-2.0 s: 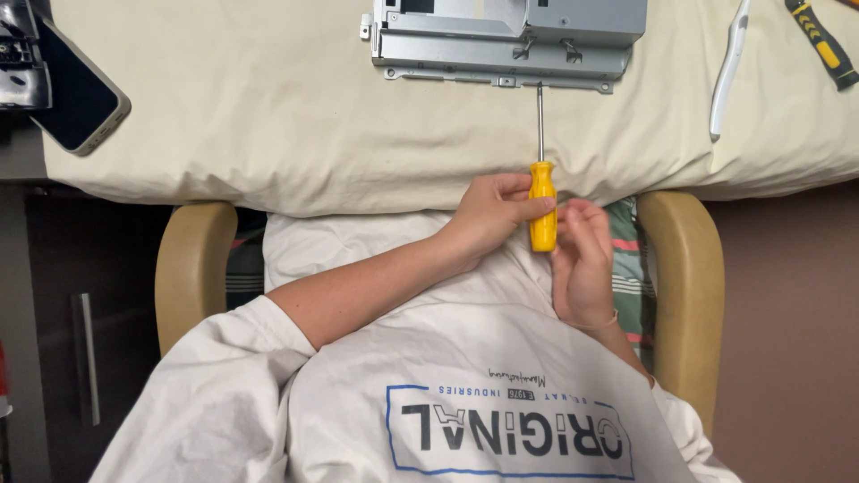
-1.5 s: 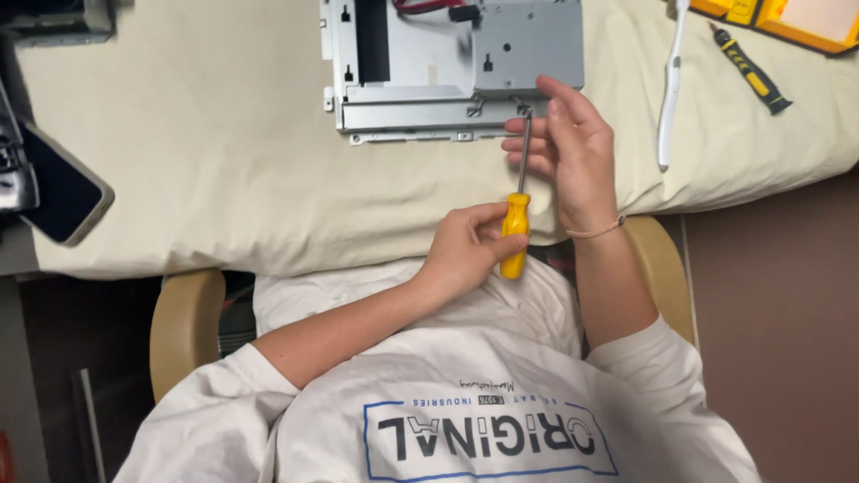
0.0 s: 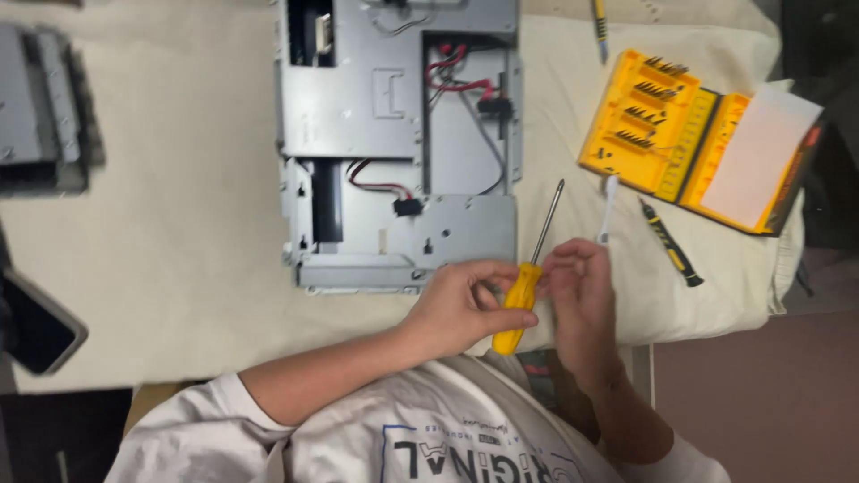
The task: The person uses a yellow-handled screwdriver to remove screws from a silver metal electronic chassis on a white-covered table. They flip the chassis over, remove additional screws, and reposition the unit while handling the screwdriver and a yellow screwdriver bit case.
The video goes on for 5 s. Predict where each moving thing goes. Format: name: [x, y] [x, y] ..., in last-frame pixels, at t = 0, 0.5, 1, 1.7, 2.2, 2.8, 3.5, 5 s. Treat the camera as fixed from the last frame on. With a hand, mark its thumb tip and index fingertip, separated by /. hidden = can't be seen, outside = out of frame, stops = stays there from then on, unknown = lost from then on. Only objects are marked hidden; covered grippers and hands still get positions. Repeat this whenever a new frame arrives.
yellow-handled screwdriver: [525, 282] [374, 377] [364, 376] [360, 377] [371, 358] [356, 374] stops
left hand: [533, 320]/[517, 273] [369, 405]/[371, 368] [362, 394]/[362, 370] [352, 396]/[359, 376] [369, 375]/[369, 364] [359, 410]/[363, 390] [359, 413]/[356, 395] [360, 408]/[377, 387]
right hand: [562, 264]/[559, 249] [368, 423]/[382, 353] [368, 406]/[369, 362] [362, 397]/[361, 358] [365, 383]/[394, 360] [356, 407]/[365, 400] [365, 407]/[364, 399] [383, 403]/[364, 410]

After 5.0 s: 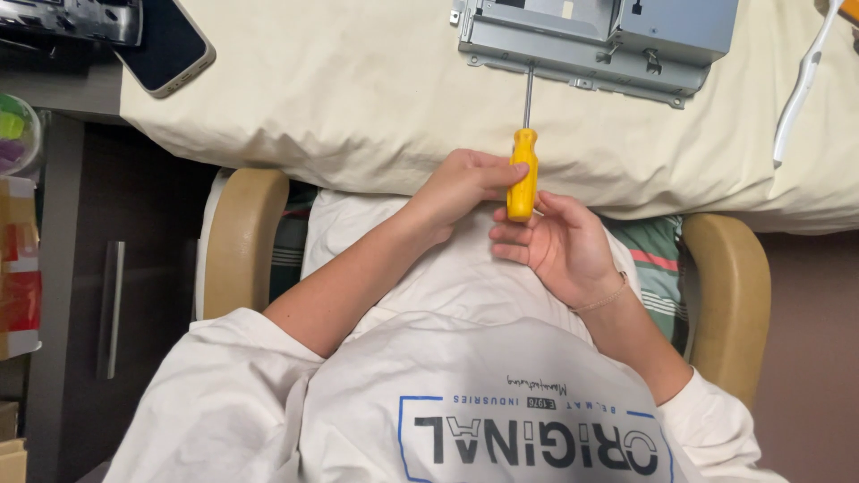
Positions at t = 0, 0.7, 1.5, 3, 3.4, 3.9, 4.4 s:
left hand: [534, 169]/[538, 173] [524, 163]/[532, 172] [511, 167]/[511, 151] [529, 175]/[514, 156] [529, 189]/[511, 157] [534, 177]/[526, 163] [528, 177]/[528, 165]
right hand: [543, 189]/[515, 200] [534, 198]/[508, 198] [526, 197]/[506, 195] [535, 194]/[506, 199] [526, 199]/[508, 205] [529, 187]/[507, 197] [543, 198]/[512, 197]

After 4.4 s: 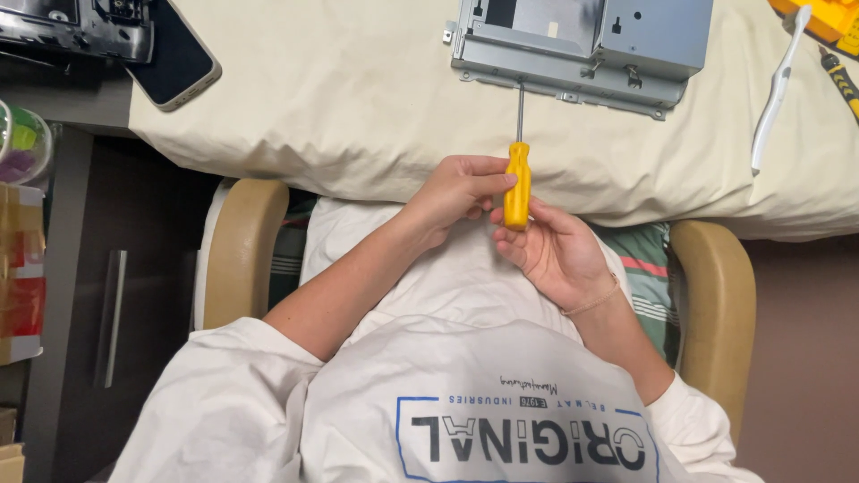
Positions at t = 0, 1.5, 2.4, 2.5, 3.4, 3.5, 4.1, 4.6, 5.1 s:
right hand: [534, 202]/[505, 201] [525, 201]/[510, 204] [538, 193]/[487, 207] [532, 202]/[490, 211] [534, 187]/[503, 199] [521, 199]/[500, 199] [515, 189]/[501, 194] [508, 184]/[509, 191] [507, 191]/[507, 195]

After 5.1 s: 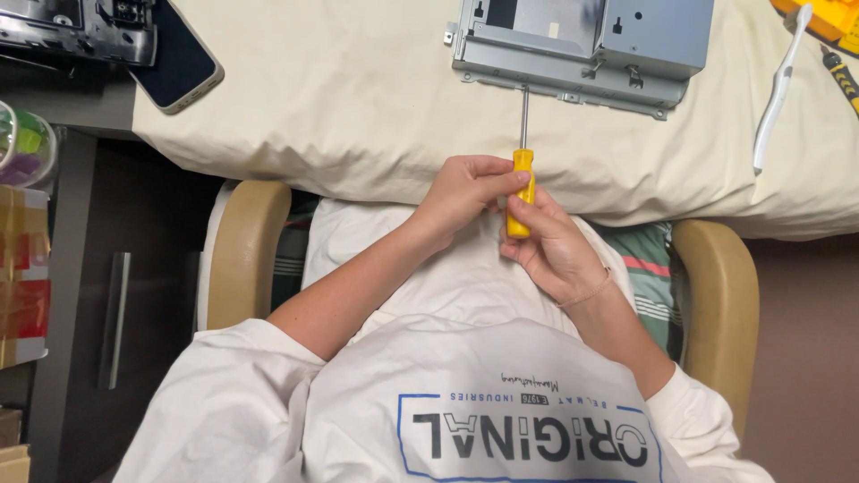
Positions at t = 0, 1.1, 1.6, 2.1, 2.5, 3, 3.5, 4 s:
yellow-handled screwdriver: [522, 165] [518, 113] [471, 79] [477, 69] [476, 79] [473, 91] [460, 97] [435, 98]
left hand: [530, 176]/[521, 172] [523, 127]/[505, 109] [462, 83]/[471, 80] [469, 79]/[479, 71] [472, 84]/[478, 78] [465, 95]/[473, 89] [454, 100]/[458, 94] [432, 101]/[433, 93]
right hand: [509, 192]/[510, 196] [639, 32]/[625, 25] [517, 222]/[506, 213] [489, 219]/[497, 223] [481, 213]/[484, 219] [489, 207]/[482, 211] [731, 103]/[716, 121] outside

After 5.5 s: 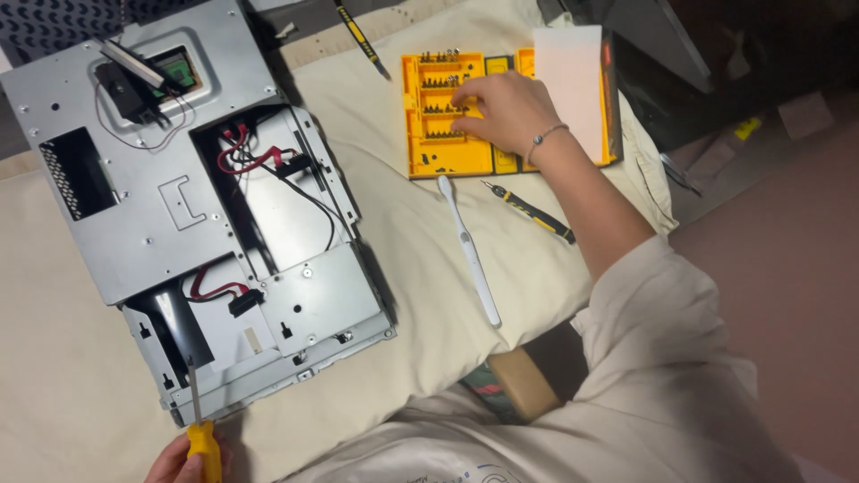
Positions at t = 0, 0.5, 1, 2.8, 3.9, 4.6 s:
yellow-handled screwdriver: [203, 437] [208, 439] [213, 441] [45, 403] [18, 420] [18, 420]
silver metal electronic chassis: [199, 204] [199, 204] [199, 204] [199, 204] [205, 223] [189, 260]
right hand: [451, 124]/[453, 104] [469, 112]/[446, 96] [487, 100]/[472, 100] outside [319, 353]/[349, 308] [293, 320]/[312, 295]

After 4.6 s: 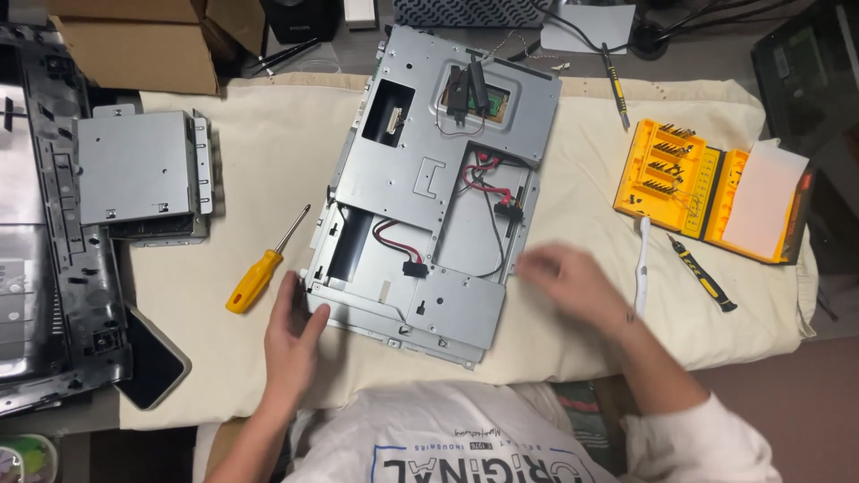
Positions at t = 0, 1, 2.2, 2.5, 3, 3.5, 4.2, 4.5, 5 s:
silver metal electronic chassis: [432, 192] [425, 193] [440, 214] [435, 216] [454, 209] [436, 215] [445, 214] stops
left hand: [330, 306]/[294, 275] [289, 313]/[295, 292] [285, 187]/[303, 180] [278, 255]/[254, 220] [305, 323]/[282, 299] [266, 322]/[275, 300] [286, 289]/[313, 291] [310, 298]/[298, 323] [304, 295]/[291, 323]
right hand: [516, 267]/[520, 256] [516, 157]/[559, 103] [546, 270]/[603, 245] [417, 324]/[407, 312] [430, 311]/[426, 308] [431, 318]/[420, 310] [435, 322]/[423, 315] [433, 318]/[425, 317] [422, 321]/[419, 317]

